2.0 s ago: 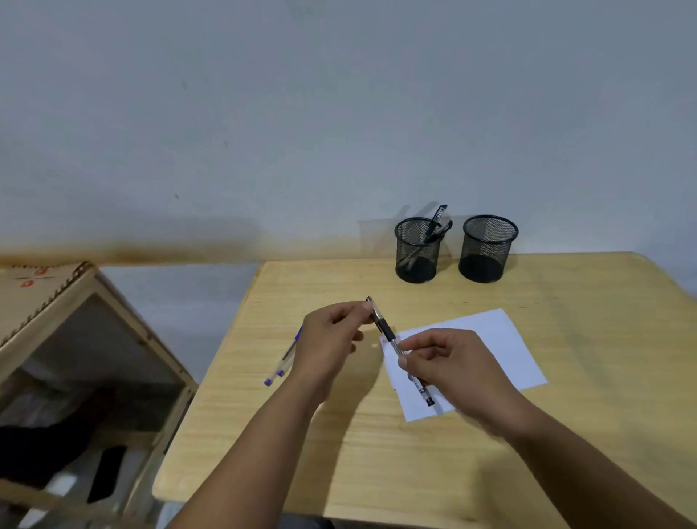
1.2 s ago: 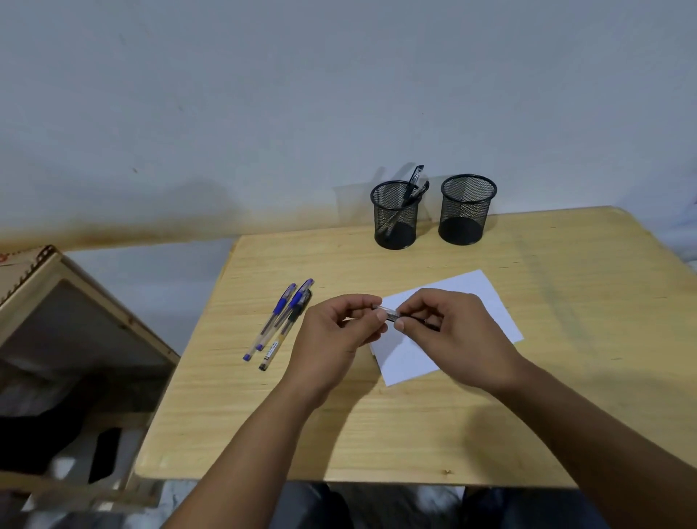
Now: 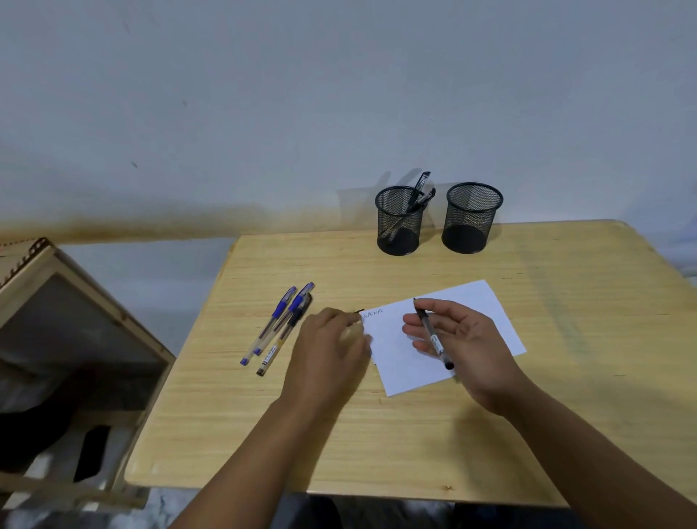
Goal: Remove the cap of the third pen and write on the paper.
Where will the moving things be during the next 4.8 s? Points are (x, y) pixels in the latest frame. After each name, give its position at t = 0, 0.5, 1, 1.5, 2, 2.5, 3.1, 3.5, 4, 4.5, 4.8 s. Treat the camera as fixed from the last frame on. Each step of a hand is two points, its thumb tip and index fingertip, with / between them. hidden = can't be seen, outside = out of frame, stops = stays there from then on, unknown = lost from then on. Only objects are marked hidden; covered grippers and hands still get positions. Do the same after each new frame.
black gel pen: (433, 337) (451, 313) (439, 289) (438, 290) (436, 291) (437, 292) (438, 291) (438, 290) (454, 285) (486, 286) (486, 295)
left hand: (363, 335)/(364, 320) (385, 361)/(373, 331) (384, 358)/(371, 326) (383, 356)/(368, 319) (384, 356)/(371, 320) (384, 357)/(369, 321) (385, 355)/(370, 318) (384, 355)/(371, 318) (386, 356)/(372, 322) (365, 339)/(364, 308) (338, 320)/(341, 333)
right hand: (427, 333)/(414, 307) (426, 310)/(416, 299) (405, 298)/(411, 294) (402, 299)/(410, 301) (400, 301)/(409, 302) (401, 300)/(408, 301) (404, 300)/(413, 303) (404, 301)/(415, 302) (420, 290)/(425, 292) (447, 289)/(451, 290) (443, 300)/(447, 301)

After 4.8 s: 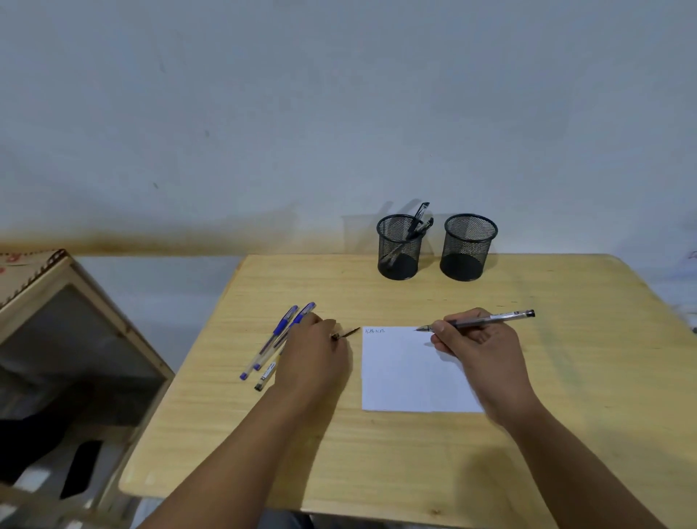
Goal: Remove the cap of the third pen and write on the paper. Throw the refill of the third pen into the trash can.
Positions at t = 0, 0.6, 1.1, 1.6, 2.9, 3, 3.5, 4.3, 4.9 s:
black gel pen: (477, 321) (483, 311) (512, 335) outside hidden hidden hidden hidden hidden
clear pen cap with black clip: (345, 334) (402, 323) (448, 334) (654, 381) hidden hidden hidden hidden hidden
black gel pen: (269, 372) (269, 372) (269, 372) (269, 372) hidden hidden hidden (296, 329) (310, 329)
clear pen cap with black clip: (306, 320) (306, 320) (306, 320) (306, 320) hidden hidden hidden (306, 321) (324, 314)
left hand: (336, 340)/(339, 352) (389, 327)/(396, 316) (434, 336)/(447, 326) (656, 385)/(653, 345) outside outside (670, 413)/(675, 371) (286, 342)/(292, 341) (306, 330)/(310, 329)
right hand: (437, 324)/(441, 325) (439, 315)/(445, 313) (467, 334)/(471, 329) outside outside outside outside (321, 340)/(318, 333) (321, 341)/(308, 322)

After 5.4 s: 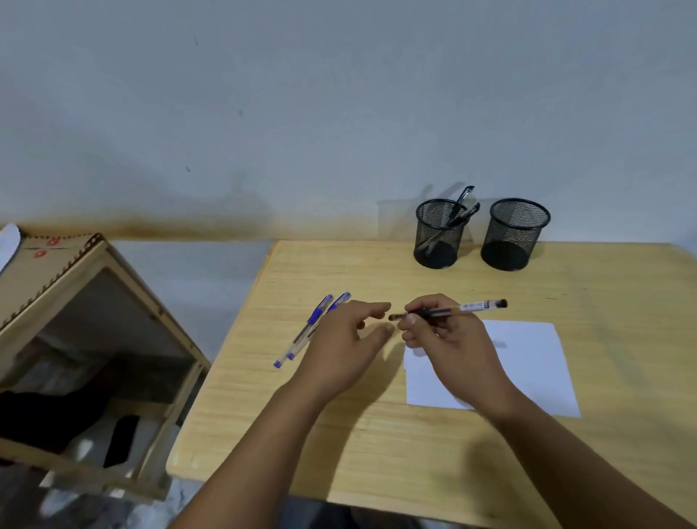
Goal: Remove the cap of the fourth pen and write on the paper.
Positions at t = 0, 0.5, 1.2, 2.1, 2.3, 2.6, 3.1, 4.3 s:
black gel pen: (449, 311) (507, 332) (539, 326) (494, 307) (488, 301) (478, 303) (465, 301) (468, 302)
clear pen cap with black clip: (401, 316) (431, 334) (380, 325) (378, 316) stops
left hand: (390, 322)/(393, 305) (421, 335)/(430, 336) (389, 333)/(379, 345) (429, 363)/(415, 332) (429, 363)/(415, 331) (432, 366)/(416, 338) stops
right hand: (410, 316)/(406, 314) (444, 335)/(439, 331) (477, 321)/(472, 320) (453, 315)/(453, 307) (452, 310)/(455, 308) (448, 314)/(452, 316) stops

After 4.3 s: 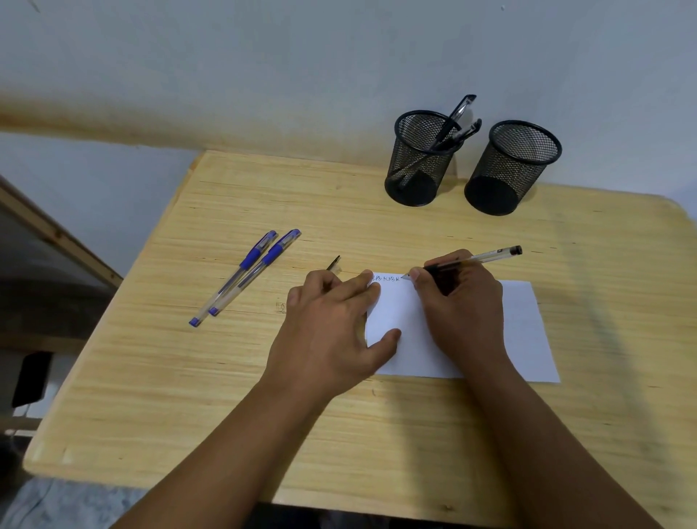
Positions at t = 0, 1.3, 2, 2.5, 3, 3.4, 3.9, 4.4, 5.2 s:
black gel pen: (464, 263) (463, 262) (513, 264) (513, 280) (512, 262) (494, 269) (489, 289) (497, 192) (438, 143)
clear pen cap with black clip: (333, 264) (333, 264) (333, 264) (325, 270) (358, 250) (412, 280) (426, 303) (457, 249) hidden
left hand: (397, 328)/(379, 292) (395, 330)/(378, 291) (398, 328)/(379, 284) (314, 282)/(313, 303) (339, 265)/(354, 250) (386, 290)/(404, 272) (396, 305)/(416, 289) (445, 265)/(450, 239) (435, 175)/(405, 148)
right hand: (417, 266)/(422, 270) (417, 269)/(428, 272) (465, 270)/(470, 273) (471, 292)/(475, 293) (471, 272)/(474, 269) (445, 288)/(453, 282) (439, 311)/(446, 304) (479, 227)/(502, 208) (467, 118)/(451, 117)

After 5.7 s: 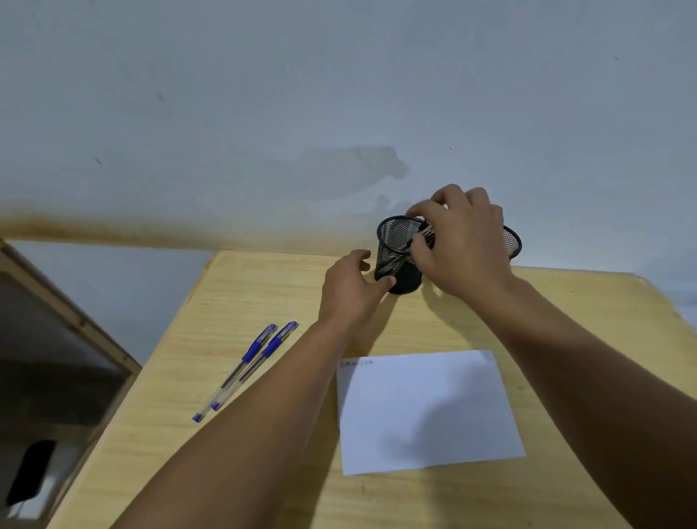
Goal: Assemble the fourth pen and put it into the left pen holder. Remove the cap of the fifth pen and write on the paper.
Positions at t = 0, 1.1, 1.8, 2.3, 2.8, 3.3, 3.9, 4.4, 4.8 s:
blue gel pen: (255, 365) (282, 343) (351, 433) (415, 440) (435, 435) (427, 426) (448, 427) (457, 332) (435, 334)
clear pen cap with blue clip: (288, 329) (295, 320) (320, 383) (376, 419) (383, 404) (313, 377) (321, 379) stops
left hand: (394, 277)/(369, 253) (275, 347)/(280, 352) (316, 361)/(321, 366) (372, 422)/(373, 410) (368, 410)/(367, 400) (311, 379)/(314, 378) (357, 440)/(348, 402) (367, 463)/(354, 409) (369, 462)/(354, 411)
right hand: (421, 236)/(415, 215) (295, 356)/(288, 345) (350, 448)/(343, 428) (391, 436)/(379, 431) (391, 426)/(392, 435) (414, 423)/(402, 398) (449, 409)/(423, 380) (419, 344)/(415, 335) (395, 345)/(400, 339)

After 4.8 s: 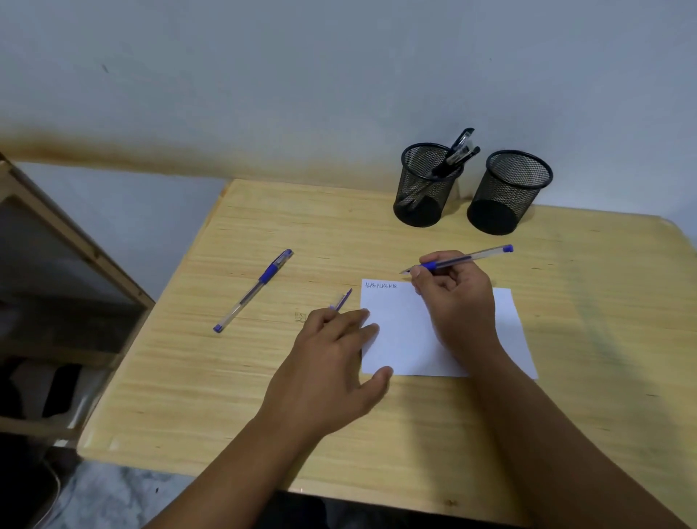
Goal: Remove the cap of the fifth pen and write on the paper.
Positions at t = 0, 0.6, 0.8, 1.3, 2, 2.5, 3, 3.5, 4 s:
blue gel pen: (457, 260) (456, 267) (452, 268) (455, 266) (456, 265) (457, 265) (456, 266) (488, 259) (497, 269)
right hand: (416, 270)/(421, 264) (414, 273)/(419, 278) (411, 275)/(417, 277) (412, 275)/(418, 277) (415, 274)/(420, 276) (414, 276)/(421, 277) (414, 277)/(420, 277) (447, 264)/(449, 266) (445, 272)/(447, 275)

